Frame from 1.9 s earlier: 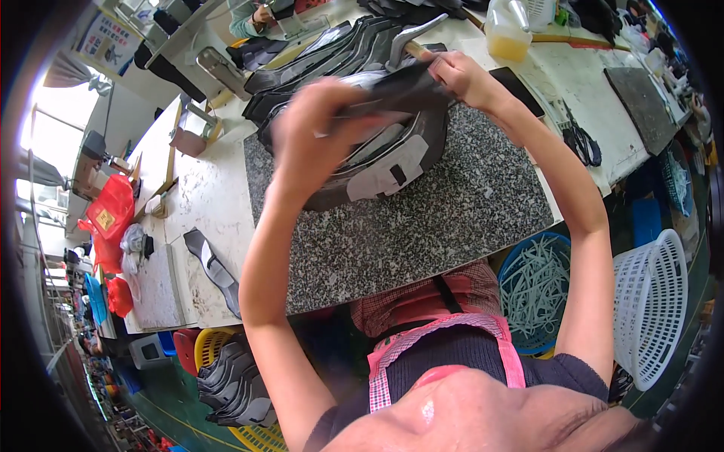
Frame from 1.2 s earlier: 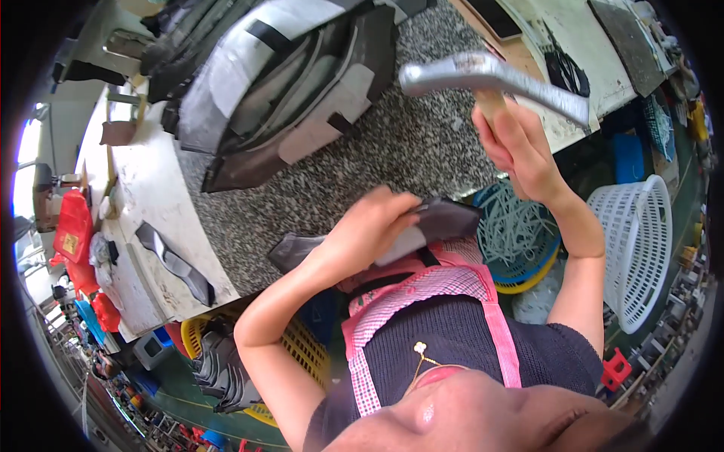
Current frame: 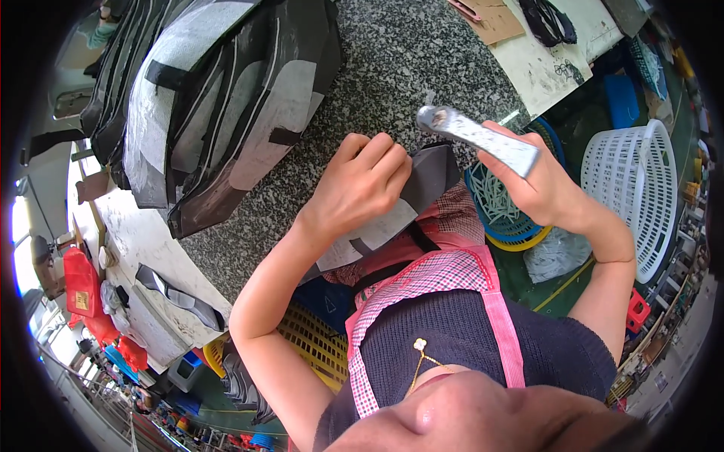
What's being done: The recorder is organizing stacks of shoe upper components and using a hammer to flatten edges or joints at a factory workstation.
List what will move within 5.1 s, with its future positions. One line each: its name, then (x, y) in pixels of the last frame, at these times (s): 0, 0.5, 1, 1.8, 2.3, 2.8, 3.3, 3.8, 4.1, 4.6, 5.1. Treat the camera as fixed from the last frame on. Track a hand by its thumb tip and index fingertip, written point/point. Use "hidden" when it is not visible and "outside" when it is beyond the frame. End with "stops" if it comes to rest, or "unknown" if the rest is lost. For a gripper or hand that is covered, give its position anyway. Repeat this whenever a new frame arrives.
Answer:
steel hammer with wooden handle: (478, 140) (455, 174) (450, 177) (445, 186) (441, 193) (469, 143) (483, 146) (445, 157) (435, 194) (430, 192) (412, 231)
black and grey shoe upper piece: (368, 224) (369, 225) (370, 233) (371, 239) (370, 245) (384, 223) (403, 193) (399, 199) (402, 205) stops
left hand: (394, 178)/(403, 160) (391, 187)/(400, 170) (388, 192)/(397, 171) (380, 209)/(378, 199) (373, 223)/(376, 208) (382, 198)/(391, 185) (383, 196)/(389, 173) (377, 202)/(375, 190) (375, 213)/(369, 204) (365, 244)/(367, 223) (360, 250)/(361, 234)
right hand: (481, 163)/(485, 158) (475, 175)/(475, 166) (466, 184)/(467, 172) (460, 197)/(458, 185) (457, 209)/(457, 195) (467, 171)/(464, 155) (475, 170)/(476, 156) (455, 176)/(450, 158) (454, 204)/(443, 187) (440, 212)/(437, 197) (432, 230)/(431, 218)

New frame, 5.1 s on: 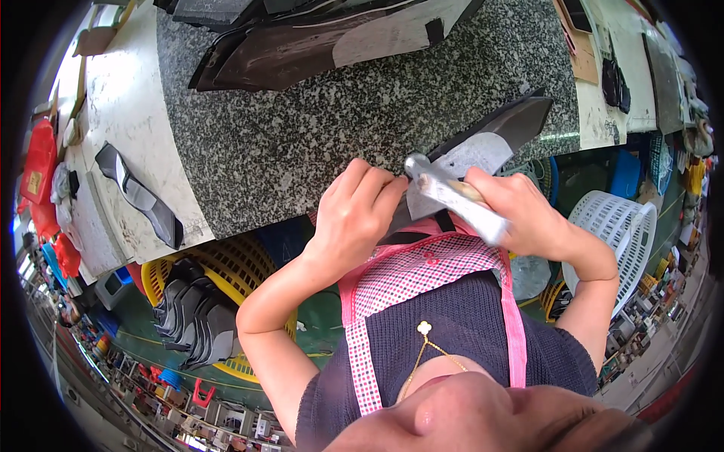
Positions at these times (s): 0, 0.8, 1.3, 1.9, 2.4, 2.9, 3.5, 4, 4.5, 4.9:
steel hammer with wooden handle: (458, 197) (504, 158) (478, 182) (484, 164) (467, 176) (463, 180) (620, 122) (571, 77) (557, 1) outside
black and grey shoe upper piece: (452, 172) (496, 136) (494, 137) (487, 137) (489, 137) (491, 138) (373, 174) (132, 199) stops
black and grey shoe upper piece: (209, 9) (209, 9) (209, 9) (209, 9) (209, 9) (209, 9) (209, 9) (209, 9) outside hidden
left hand: (389, 199)/(401, 181) (418, 176)/(426, 152) (407, 175)/(415, 153) (400, 175)/(392, 166) (393, 186)/(400, 170) (422, 208)/(430, 184) (302, 205)/(301, 185) (167, 164)/(152, 154) outside unknown
right hand: (480, 201)/(483, 190) (507, 180)/(513, 166) (490, 195)/(490, 175) (486, 184)/(490, 170) (474, 197)/(484, 177) (468, 194)/(475, 178) (620, 130)/(587, 130) (576, 87)/(547, 92) (559, 24)/(516, 20) outside/(455, 12)

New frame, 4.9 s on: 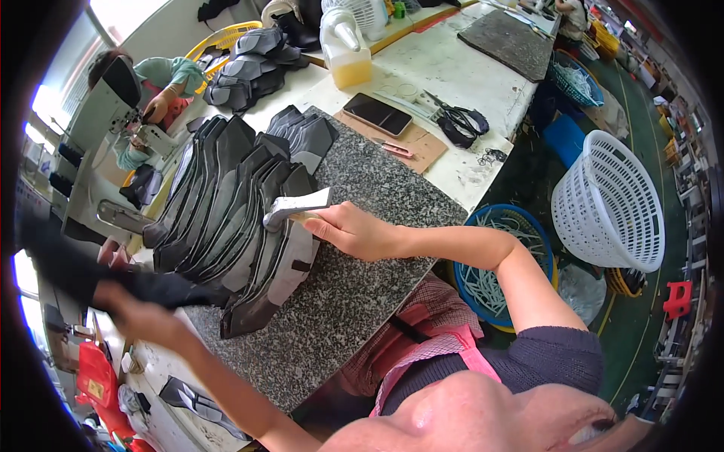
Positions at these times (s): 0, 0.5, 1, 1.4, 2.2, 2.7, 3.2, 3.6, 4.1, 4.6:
steel hammer with wooden handle: (305, 211) (383, 205) (440, 284) (441, 291) (432, 252) (425, 272) (423, 278) (423, 287) (424, 292) (429, 240)
black and grey shoe upper piece: (119, 282) (361, 333) (370, 335) (368, 339) (367, 332) (367, 333) (366, 332) (369, 338) (373, 343) (378, 330)
left hand: (97, 289)/(103, 274) (417, 338)/(375, 302) (386, 285)/(383, 279) (386, 287)/(386, 275) (384, 291)/(389, 279) (383, 294)/(381, 288) (386, 305)/(386, 293) (387, 306)/(382, 300) (383, 321)/(381, 315) (385, 305)/(385, 298)
right hand: (303, 228)/(310, 234) (389, 210)/(384, 232) (450, 293)/(452, 285) (452, 299)/(451, 290) (434, 267)/(435, 268) (437, 283)/(439, 275) (438, 283)/(436, 274) (437, 288)/(435, 279) (439, 296)/(436, 286) (431, 260)/(430, 256)

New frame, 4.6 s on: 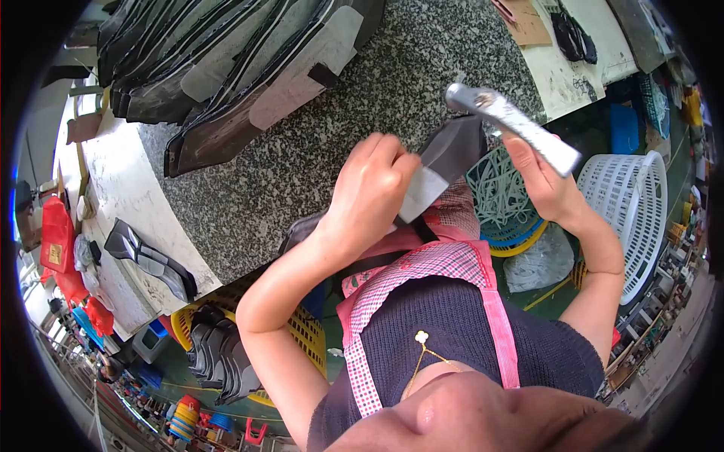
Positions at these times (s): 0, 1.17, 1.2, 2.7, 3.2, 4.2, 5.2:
steel hammer with wooden handle: (511, 125) (492, 134) (501, 132) (467, 152) (477, 144) (438, 170) (437, 194)
black and grey shoe upper piece: (394, 201) (417, 179) (417, 179) (443, 147) (445, 148) (437, 149) (436, 157)
left hand: (410, 169)/(416, 161) (397, 180)/(403, 162) (396, 181)/(405, 163) (402, 166)/(403, 152) (395, 189)/(395, 166) (370, 208)/(366, 194) (367, 217)/(363, 209)
right hand: (502, 150)/(499, 143) (493, 157)/(495, 152) (496, 158)/(497, 152) (482, 166)/(477, 151) (472, 174)/(462, 147) (455, 191)/(453, 181) (438, 211)/(444, 194)

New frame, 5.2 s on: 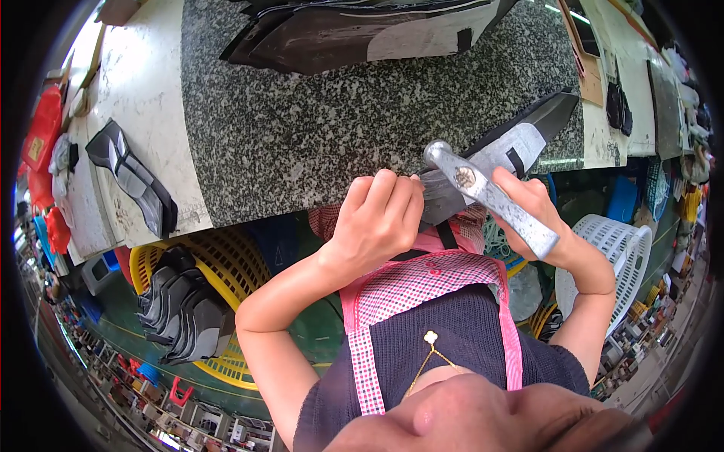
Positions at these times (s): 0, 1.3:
steel hammer with wooden handle: (489, 194) (608, 107)
black and grey shoe upper piece: (498, 160) (106, 157)
left hand: (408, 195)/(409, 185) (138, 200)/(126, 184)
right hand: (485, 211)/(495, 197) (618, 123)/(591, 129)

